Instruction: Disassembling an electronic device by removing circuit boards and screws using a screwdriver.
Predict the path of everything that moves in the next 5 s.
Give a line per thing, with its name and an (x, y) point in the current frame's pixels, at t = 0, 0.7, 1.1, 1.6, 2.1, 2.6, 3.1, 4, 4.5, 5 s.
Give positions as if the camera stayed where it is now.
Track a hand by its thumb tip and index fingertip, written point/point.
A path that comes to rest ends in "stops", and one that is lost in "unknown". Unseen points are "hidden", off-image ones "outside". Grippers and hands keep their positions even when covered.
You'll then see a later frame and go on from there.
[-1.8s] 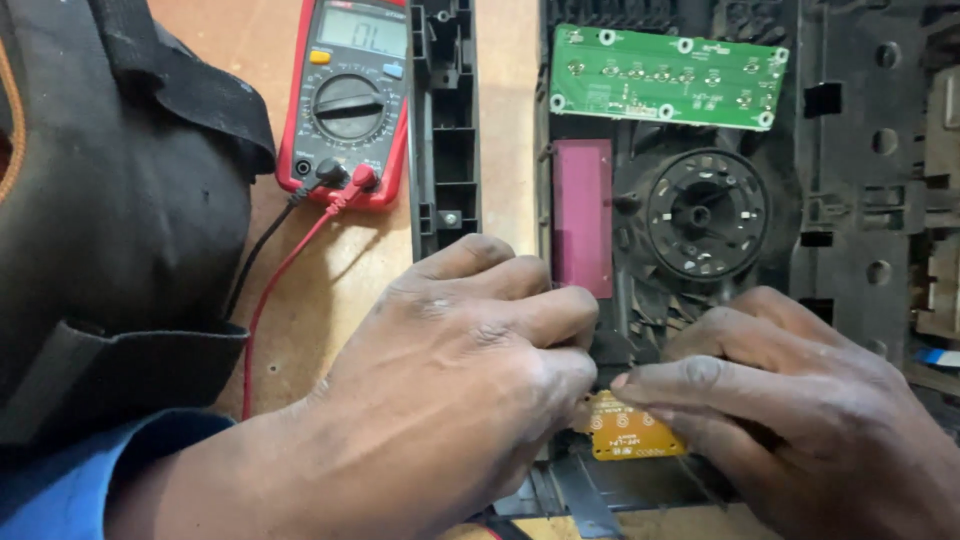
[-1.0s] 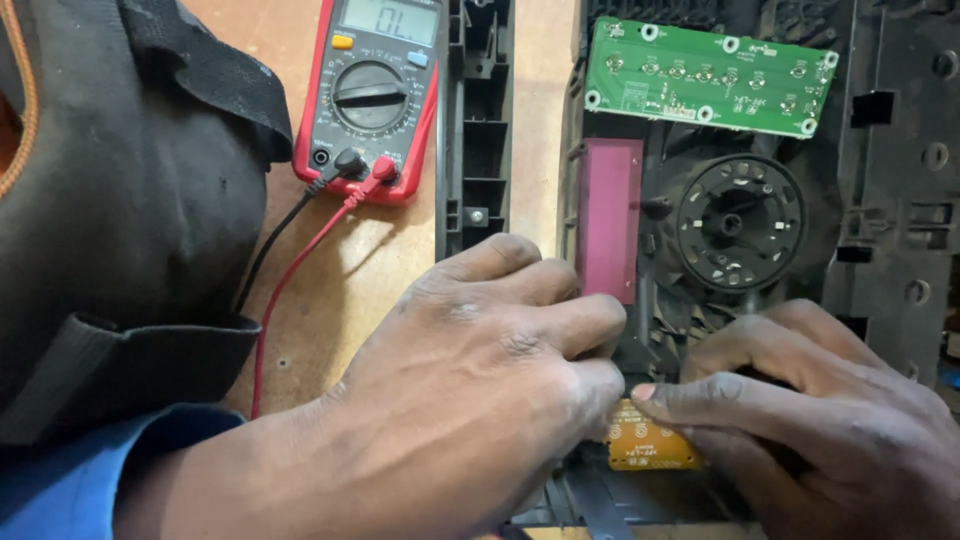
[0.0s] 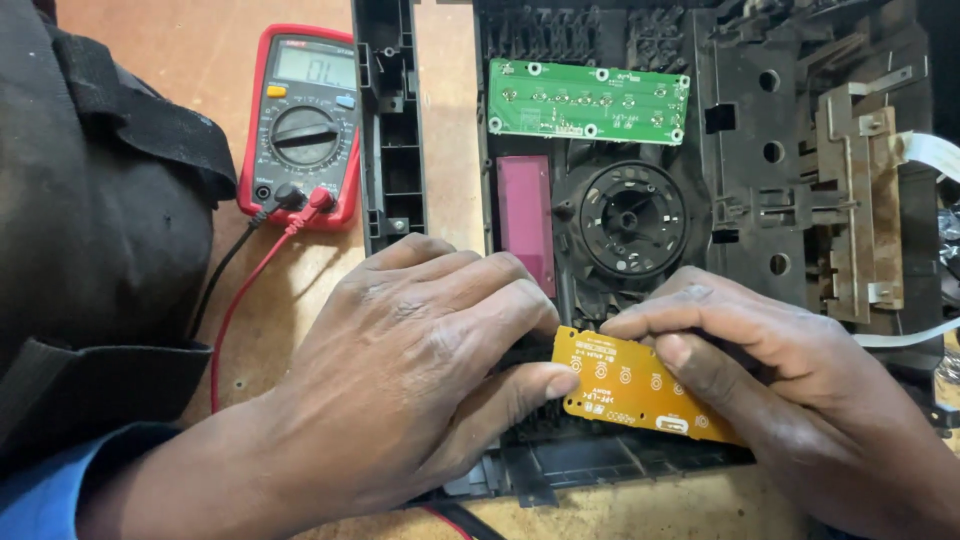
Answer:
green circuit board with orange-yellow back and round solder cluster: (648, 387) (637, 370) (660, 379) (619, 374) (609, 375) (615, 384) (602, 392) (608, 394) (621, 361) (618, 379)
left hand: (576, 373)/(538, 349) (519, 382)/(517, 375) (579, 433)/(528, 367) (562, 423)/(508, 376) (553, 420)/(501, 377) (542, 451)/(518, 368) (514, 452)/(518, 378) (504, 443)/(519, 360) (500, 371)/(529, 348) (522, 377)/(531, 357)
right hand: (669, 350)/(611, 340) (666, 387)/(670, 388) (687, 418)/(678, 278) (632, 439)/(646, 305) (632, 435)/(627, 318) (630, 430)/(618, 354) (644, 395)/(624, 362) (651, 358)/(626, 350) (682, 338)/(661, 327) (665, 370)/(643, 352)

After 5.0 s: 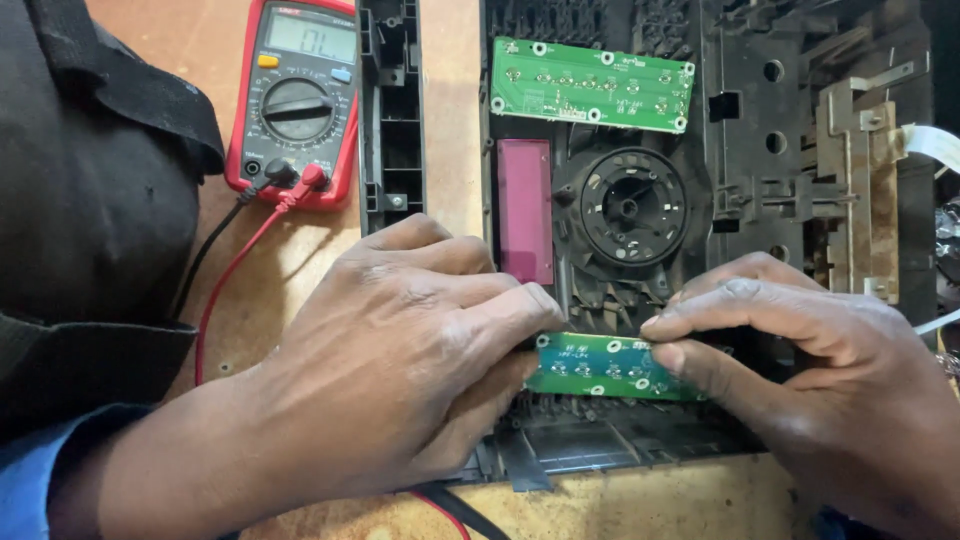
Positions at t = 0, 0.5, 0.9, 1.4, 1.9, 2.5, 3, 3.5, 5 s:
green circuit board with orange-yellow back and round solder cluster: (622, 368) (606, 378) (599, 384) (608, 389) stops
left hand: (529, 363)/(538, 342) (493, 367)/(540, 333) (490, 434)/(514, 347) (504, 424)/(509, 367) (530, 383)/(503, 376) (547, 374)/(535, 376) (534, 368)/(534, 372) (514, 361)/(510, 363) (510, 355)/(522, 369)
right hand: (666, 360)/(644, 343) (650, 360)/(634, 343) (637, 352)/(623, 346) (660, 358)/(633, 337) (707, 322)/(667, 318) (692, 367)/(670, 326) (693, 363)/(673, 329) (697, 360)/(677, 319) (738, 325)/(692, 277)

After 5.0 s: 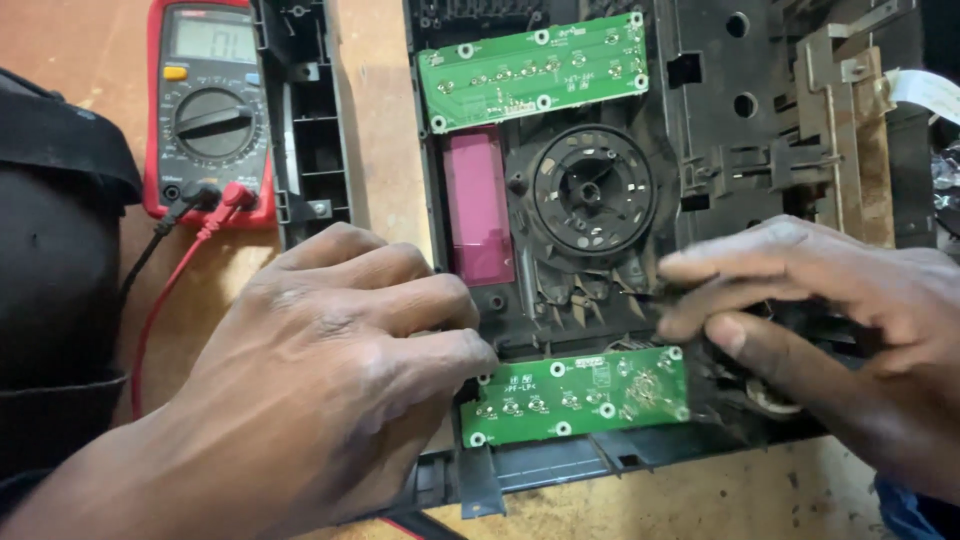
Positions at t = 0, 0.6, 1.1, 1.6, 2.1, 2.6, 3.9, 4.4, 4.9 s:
green circuit board with orange-yellow back and round solder cluster: (574, 395) (575, 392) (579, 388) (579, 385) (578, 390) (587, 392) (548, 376) stops
left hand: (453, 371)/(470, 384) (507, 392)/(481, 381) (520, 386)/(489, 368) (521, 382)/(487, 369) (520, 380)/(485, 368) (520, 387)/(477, 380) (550, 413)/(592, 356) outside outside
right hand: (712, 316)/(663, 263) (707, 312)/(636, 262) (688, 352)/(650, 313) (660, 332)/(636, 302) (660, 338)/(662, 339) (670, 347)/(673, 333) outside outside outside

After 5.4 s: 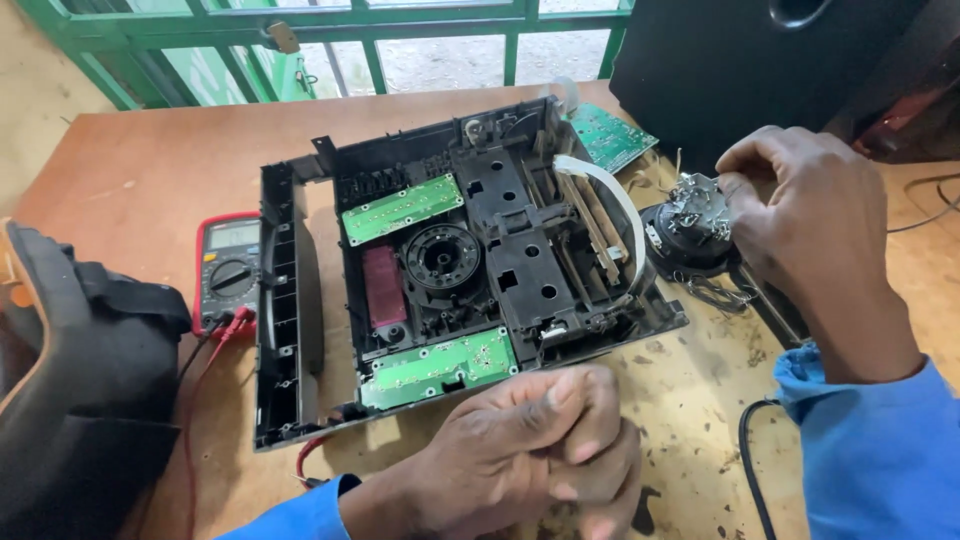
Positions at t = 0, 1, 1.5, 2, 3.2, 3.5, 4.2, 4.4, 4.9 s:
orange and grey screwdriver: hidden outside outside hidden (593, 197) (538, 225) (485, 231) (557, 184) (512, 294)
small silver screw: hidden hidden hidden hidden (277, 252) (284, 262) (379, 251) (455, 199) (424, 325)
left hand: (578, 387)/(572, 458) (207, 255)/(254, 218) (58, 266)/(168, 214) (280, 263)/(287, 262) (263, 265)/(285, 242) (260, 268)/(292, 252) (277, 288)/(282, 212) (295, 321)/(299, 287) (318, 285)/(325, 279)

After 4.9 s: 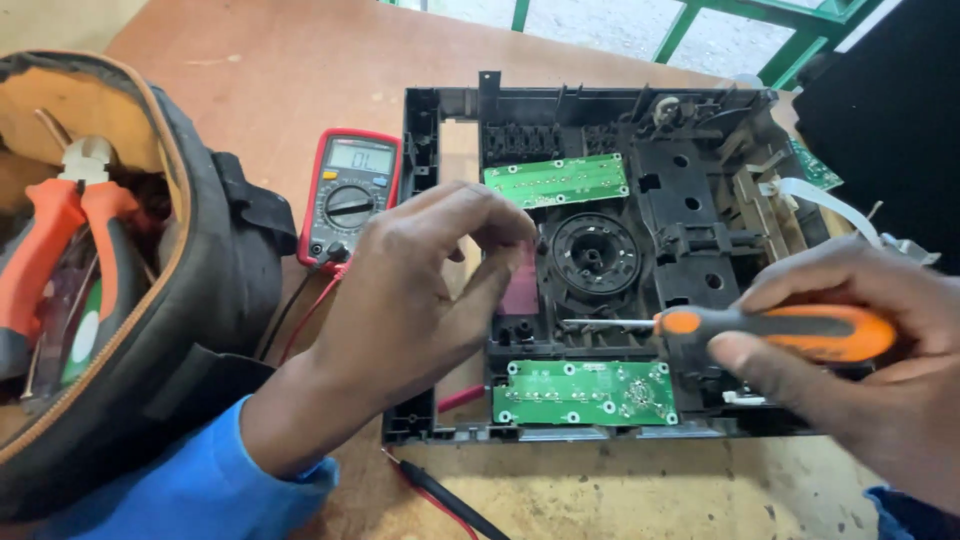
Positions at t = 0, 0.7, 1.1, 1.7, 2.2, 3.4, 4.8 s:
orange and grey screwdriver: (720, 327) (614, 277) (836, 361) outside outside outside outside
small silver screw: (570, 322) (634, 276) (682, 242) hidden hidden hidden hidden
left hand: (509, 256)/(528, 253) (537, 295)/(519, 305) (537, 307)/(532, 311) outside (898, 314)/(929, 278) (871, 309)/(886, 284) (872, 306)/(925, 277)
right hand: (723, 349)/(752, 300) (607, 305)/(589, 276) (845, 385)/(838, 348) outside outside outside outside

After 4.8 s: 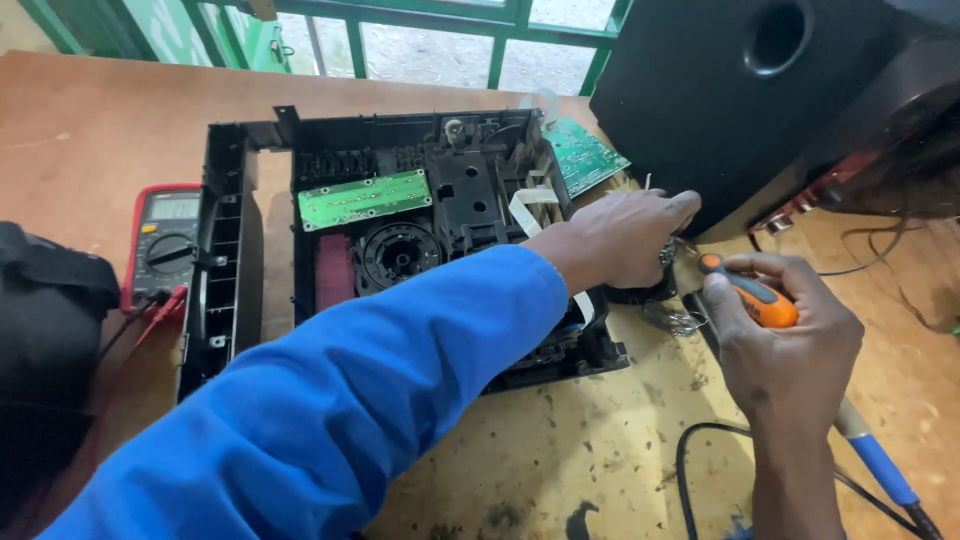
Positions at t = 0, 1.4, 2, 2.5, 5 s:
orange and grey screwdriver: (727, 278) (727, 279) (727, 282) (723, 282) (477, 280)
left hand: (648, 258)/(678, 227) (649, 231)/(665, 236) (648, 226)/(665, 233) (662, 234)/(669, 235) (181, 221)/(184, 187)
right hand: (718, 279)/(723, 270) (718, 283)/(721, 281) (721, 291)/(723, 286) (718, 289)/(722, 287) (489, 316)/(488, 263)

